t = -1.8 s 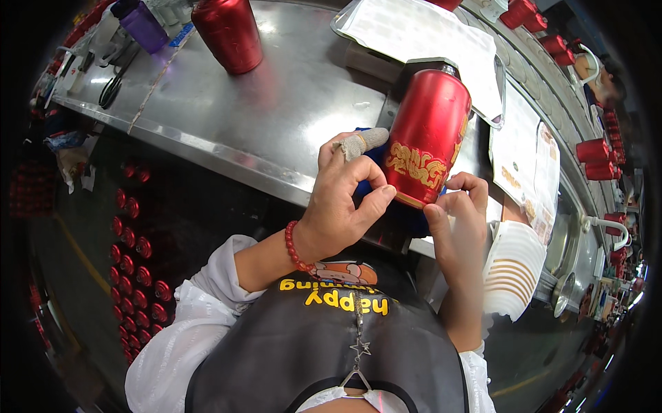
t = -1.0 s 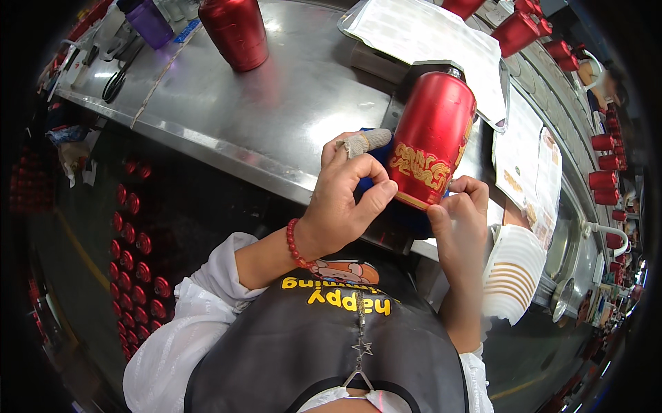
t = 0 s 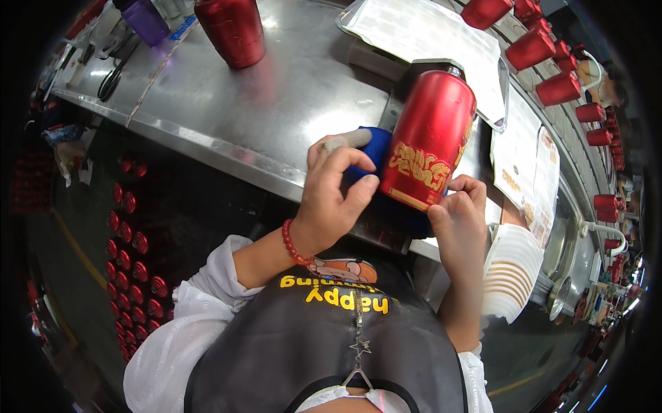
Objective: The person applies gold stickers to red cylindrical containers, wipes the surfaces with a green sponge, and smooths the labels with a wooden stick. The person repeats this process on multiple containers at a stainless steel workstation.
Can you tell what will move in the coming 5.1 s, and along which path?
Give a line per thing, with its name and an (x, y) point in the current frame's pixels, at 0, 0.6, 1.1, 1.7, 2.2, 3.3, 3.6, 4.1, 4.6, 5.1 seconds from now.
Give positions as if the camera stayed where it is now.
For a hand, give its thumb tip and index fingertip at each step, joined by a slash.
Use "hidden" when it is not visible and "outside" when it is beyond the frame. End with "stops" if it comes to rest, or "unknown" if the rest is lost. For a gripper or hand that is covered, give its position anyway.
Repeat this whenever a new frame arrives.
red metallic bottle: (430, 136) (430, 137) (437, 138) (438, 140) (441, 139) (442, 143) stops
thin gold sticker strip: (410, 200) (418, 204) (417, 204) (435, 215) (425, 208) (428, 209) (421, 207) (436, 213) (420, 206) (410, 201)
left hand: (372, 180)/(365, 171) (377, 215)/(397, 207) (396, 197)/(437, 174) (398, 219)/(415, 231) (379, 213)/(395, 220) (409, 202)/(439, 200) (376, 206)/(396, 209) (401, 209)/(427, 213) (378, 212)/(395, 216) (405, 199)/(437, 184)
right hand: (425, 207)/(439, 213) (445, 200)/(437, 212) (428, 217)/(437, 218) (448, 228)/(455, 232) (448, 222)/(454, 226) (444, 220)/(448, 225) (443, 217)/(450, 223) (443, 216)/(447, 220) (441, 216)/(447, 221) (435, 212)/(443, 216)

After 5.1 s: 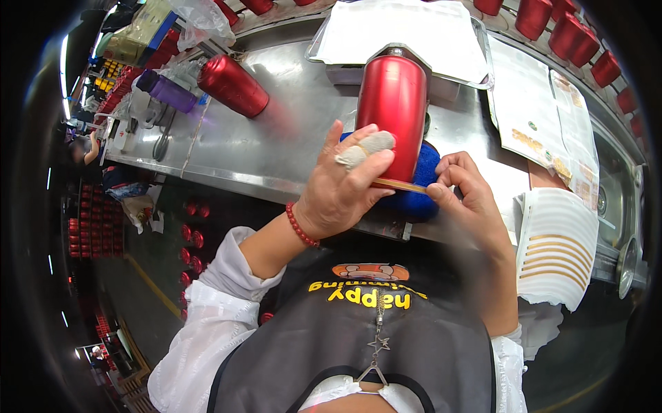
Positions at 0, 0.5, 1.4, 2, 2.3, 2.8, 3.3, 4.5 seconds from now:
thin gold sticker strip: (401, 186) (411, 188) (384, 183) (391, 184) (399, 187) (391, 185) (387, 184) (398, 186)
left hand: (388, 183)/(394, 157) (377, 201)/(389, 207) (381, 189)/(364, 126) (371, 172)/(352, 115) (393, 177)/(355, 105) (386, 183)/(349, 123) (361, 205)/(358, 171) (378, 199)/(393, 180)
right hand: (428, 190)/(444, 194) (425, 189)/(439, 191) (417, 197)/(428, 169) (410, 200)/(418, 158) stops

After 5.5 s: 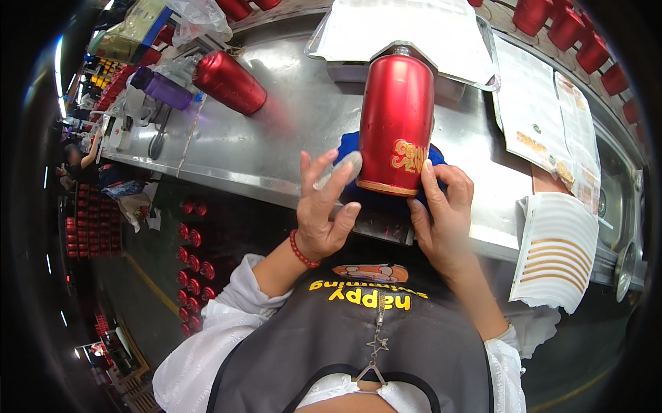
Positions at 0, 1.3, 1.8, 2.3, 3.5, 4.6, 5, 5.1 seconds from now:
red metallic bottle: (397, 123) (402, 118) (404, 118) (401, 121) (401, 122) (376, 139) (384, 136) (386, 136)
thin gold sticker strip: (387, 189) (398, 185) (412, 177) (406, 182) (388, 189) (372, 212) (379, 209) (379, 208)
left hand: (361, 205)/(354, 165) (383, 203)/(380, 168) (417, 182)/(395, 124) (420, 185)/(388, 117) (403, 198)/(376, 121) (370, 210)/(332, 141) (376, 206)/(344, 137) (378, 207)/(346, 140)
right hand: (418, 202)/(422, 161) (450, 184)/(458, 153) (437, 178)/(440, 159) (447, 177)/(449, 162) (434, 193)/(437, 169) (587, 138)/(583, 129) (589, 141)/(593, 144) (591, 137)/(593, 141)

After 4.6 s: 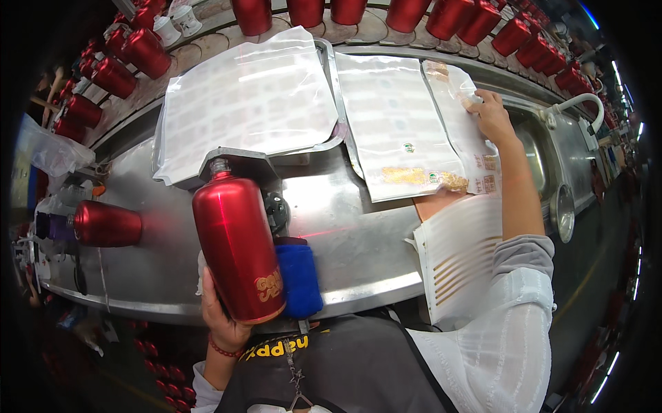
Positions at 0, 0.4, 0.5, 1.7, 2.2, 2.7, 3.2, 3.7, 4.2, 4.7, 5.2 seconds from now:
red metallic bottle: (238, 248) (242, 246) (244, 245) (251, 241) (250, 246) (253, 242) (237, 247) (241, 244) (241, 243) (238, 243) (236, 241)
thin gold sticker strip: (262, 317) (265, 316) (265, 315) (277, 289) (276, 300) (277, 301) (261, 305) (268, 303) (267, 304) (264, 303) (261, 302)
gold square character sticker: hidden hidden hidden hidden hidden (246, 257) (240, 236) (246, 234) (243, 232) (241, 231) (243, 225)
left hand: (259, 317)/(202, 268) (262, 314)/(208, 264) (264, 314)/(212, 264) (289, 292)/(220, 245) (286, 299)/(217, 252) (288, 300)/(220, 247) (236, 282)/(204, 209) (240, 235)/(209, 185) (228, 229)/(213, 183) unknown
right hand: (476, 111)/(469, 103) (480, 109)/(485, 109) (480, 105)/(484, 106) (435, 78)/(436, 72) (342, 164)/(353, 158) (237, 244)/(255, 233) (233, 217)/(245, 210) (260, 237)/(244, 207) (257, 258)/(246, 215) (258, 256)/(247, 217) (263, 264)/(251, 213)

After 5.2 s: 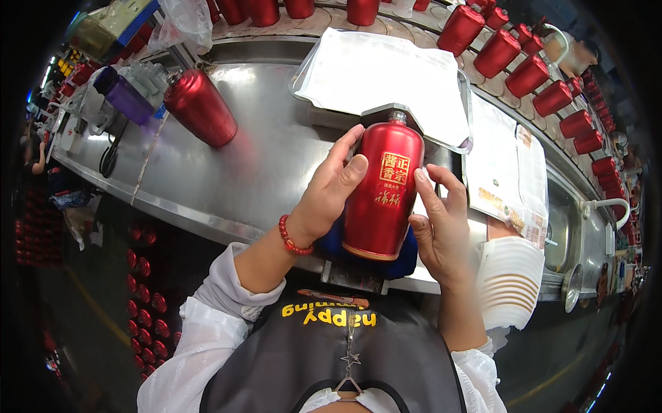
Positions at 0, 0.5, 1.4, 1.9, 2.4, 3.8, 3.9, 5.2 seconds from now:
red metallic bottle: (384, 188) (380, 189) (378, 185) (379, 188) (384, 189) (195, 290) (177, 298) hidden
dark green scraper pad: hidden (405, 169) (431, 153) (415, 158) (419, 189) hidden hidden hidden
gold square character sticker: (392, 179) (390, 184) (390, 175) (399, 180) (395, 180) (204, 290) (184, 297) hidden
left hand: (367, 161)/(363, 130) (386, 183)/(359, 131) (367, 214)/(383, 145) (372, 258)/(351, 180) (362, 260)/(368, 185) (134, 272)/(144, 257) (117, 292)/(123, 279) (352, 307)/(387, 215)
right hand: (408, 216)/(416, 172) (415, 159)/(419, 142) (417, 138)/(426, 135) (404, 157)/(412, 150) (408, 186)/(417, 175) (521, 58)/(526, 57) (526, 62)/(531, 61) (543, 208)/(498, 190)

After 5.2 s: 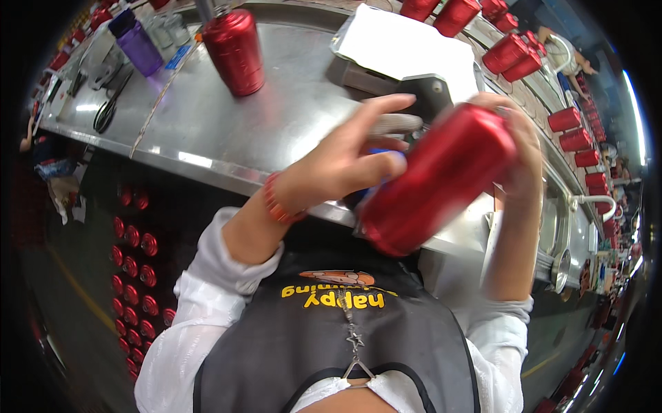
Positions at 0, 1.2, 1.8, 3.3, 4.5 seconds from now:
red metallic bottle: (437, 180) (415, 164) stops
white translucent cover sheet: (409, 52) (392, 39) (393, 58) (441, 98) (431, 100)
left hand: (403, 152)/(407, 117) (353, 80)/(354, 87) (349, 78)/(353, 86) (339, 76)/(343, 81) (392, 56)/(395, 50)
right hand: (509, 108)/(478, 103) (382, 77)/(381, 72) (380, 59)/(378, 56) (431, 84)/(427, 78) (438, 67)/(438, 62)

